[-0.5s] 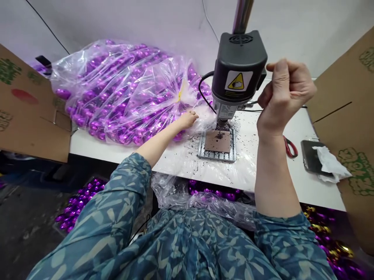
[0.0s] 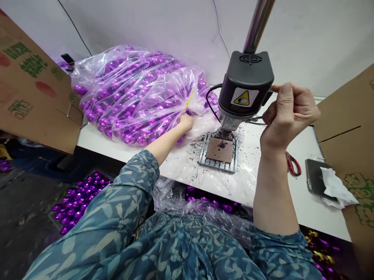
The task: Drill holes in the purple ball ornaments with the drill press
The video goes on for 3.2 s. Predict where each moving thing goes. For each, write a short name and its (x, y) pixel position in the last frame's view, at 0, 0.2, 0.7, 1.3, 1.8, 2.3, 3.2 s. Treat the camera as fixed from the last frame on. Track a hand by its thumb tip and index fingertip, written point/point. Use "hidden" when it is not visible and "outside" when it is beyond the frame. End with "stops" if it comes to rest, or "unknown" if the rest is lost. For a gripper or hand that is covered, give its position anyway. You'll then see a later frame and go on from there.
purple ball ornament: hidden (195, 118) (195, 127) (211, 145) (215, 144) (219, 146) (220, 147)
drill press lever with red knob: (261, 117) (262, 118) (263, 119) (262, 124) (260, 123) (261, 123) (254, 128)
left hand: (195, 124)/(193, 123) (197, 119)/(197, 115) (187, 118)/(198, 119) (214, 143)/(210, 140) (218, 144)/(217, 138) (222, 153)/(219, 142) (223, 154)/(219, 142)
right hand: (289, 82)/(268, 90) (287, 82)/(269, 91) (285, 84)/(267, 92) (295, 97)/(264, 94) (290, 95)/(265, 94) (294, 99)/(264, 95) (272, 125)/(260, 123)

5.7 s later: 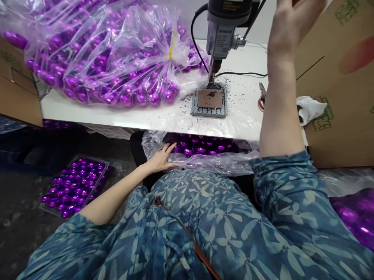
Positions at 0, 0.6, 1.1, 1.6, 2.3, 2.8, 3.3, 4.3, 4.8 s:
left hand: (178, 164)/(176, 145) (173, 162)/(163, 166) unknown
right hand: outside (217, 167)/(218, 160) (219, 161)/(222, 156) (220, 161)/(222, 156) unknown

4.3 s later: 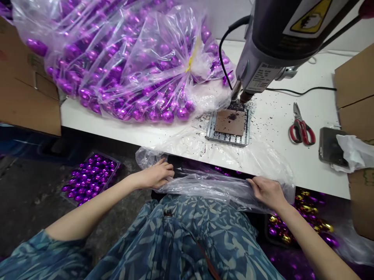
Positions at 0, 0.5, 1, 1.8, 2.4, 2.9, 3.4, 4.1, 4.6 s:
purple ball ornament: hidden hidden hidden (203, 85) (211, 112) (212, 113) (223, 112) (228, 114) (231, 119)
drill press lever with red knob: (342, 31) (342, 31) (342, 31) (342, 31) (342, 31) (342, 31) (342, 31) (318, 54) (318, 55)
left hand: (163, 180)/(170, 181) (199, 104)/(208, 105) unknown
right hand: (245, 188)/(248, 180) (236, 190)/(239, 182) (240, 189)/(242, 180) (246, 174)/(245, 167) (205, 162)/(206, 150) (271, 141)/(263, 138) outside outside outside

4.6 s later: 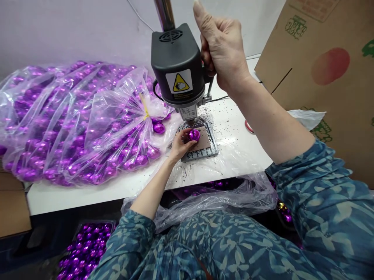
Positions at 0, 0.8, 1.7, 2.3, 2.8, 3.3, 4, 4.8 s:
purple ball ornament: (194, 135) (195, 136) (195, 136) (195, 136) (189, 137) (190, 195) hidden hidden
purple ball ornament: (158, 128) (158, 128) (158, 128) (158, 128) (158, 128) (158, 128) (155, 122) (168, 136)
drill press lever with red knob: (210, 84) (210, 87) (214, 102) (214, 108) (208, 93) stops
left hand: (197, 141)/(191, 130) (201, 142)/(192, 131) (200, 142)/(192, 131) (200, 142)/(192, 131) (195, 142)/(188, 132) (196, 195)/(196, 187) (163, 129)/(166, 127) (161, 129)/(172, 135)
right hand: outside/(204, 43) outside/(210, 54) (219, 92)/(223, 116) (211, 124)/(224, 129) (189, 20)/(220, 63) (209, 30)/(219, 62) (206, 24)/(215, 74) (204, 35)/(220, 73)

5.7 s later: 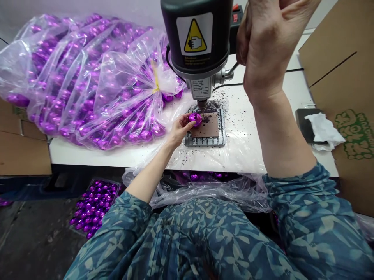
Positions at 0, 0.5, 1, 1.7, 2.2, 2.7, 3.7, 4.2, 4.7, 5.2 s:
purple ball ornament: (195, 120) (201, 119) (203, 121) (204, 121) (203, 121) (194, 126) hidden hidden hidden hidden
purple ball ornament: hidden hidden hidden hidden hidden hidden (169, 90) (171, 93) (180, 110) (196, 118)
drill press lever with red knob: (234, 64) (235, 65) (231, 64) (226, 80) (229, 89) (228, 67) (229, 56) (232, 57) (231, 60) (229, 60)
left hand: (196, 121)/(193, 114) (204, 125)/(199, 113) (210, 128)/(203, 116) (209, 130)/(202, 116) (209, 129)/(203, 115) (202, 134)/(197, 122) (172, 98)/(177, 97) (176, 96)/(174, 87) (176, 102)/(179, 107) (196, 117)/(193, 114)

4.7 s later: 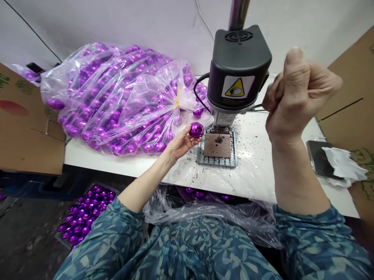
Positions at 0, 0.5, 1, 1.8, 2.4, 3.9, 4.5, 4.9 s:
purple ball ornament: (196, 130) (209, 139) (213, 138) (218, 142) (217, 142) (205, 199) hidden hidden
drill press lever with red knob: (261, 106) (261, 108) (261, 109) (260, 108) (254, 116) (257, 109) (260, 104) (260, 101)
left hand: (194, 123)/(196, 127) (210, 138)/(206, 134) (215, 139)/(209, 134) (221, 149)/(216, 137) (221, 149)/(216, 137) (208, 212)/(212, 199) (189, 122)/(197, 123) unknown
right hand: (294, 49)/(274, 98) (308, 57)/(277, 97) (296, 58)/(280, 97) (295, 56)/(282, 95) (281, 105)/(265, 132) (304, 62)/(282, 95) (290, 51)/(276, 99) (294, 50)/(277, 100)

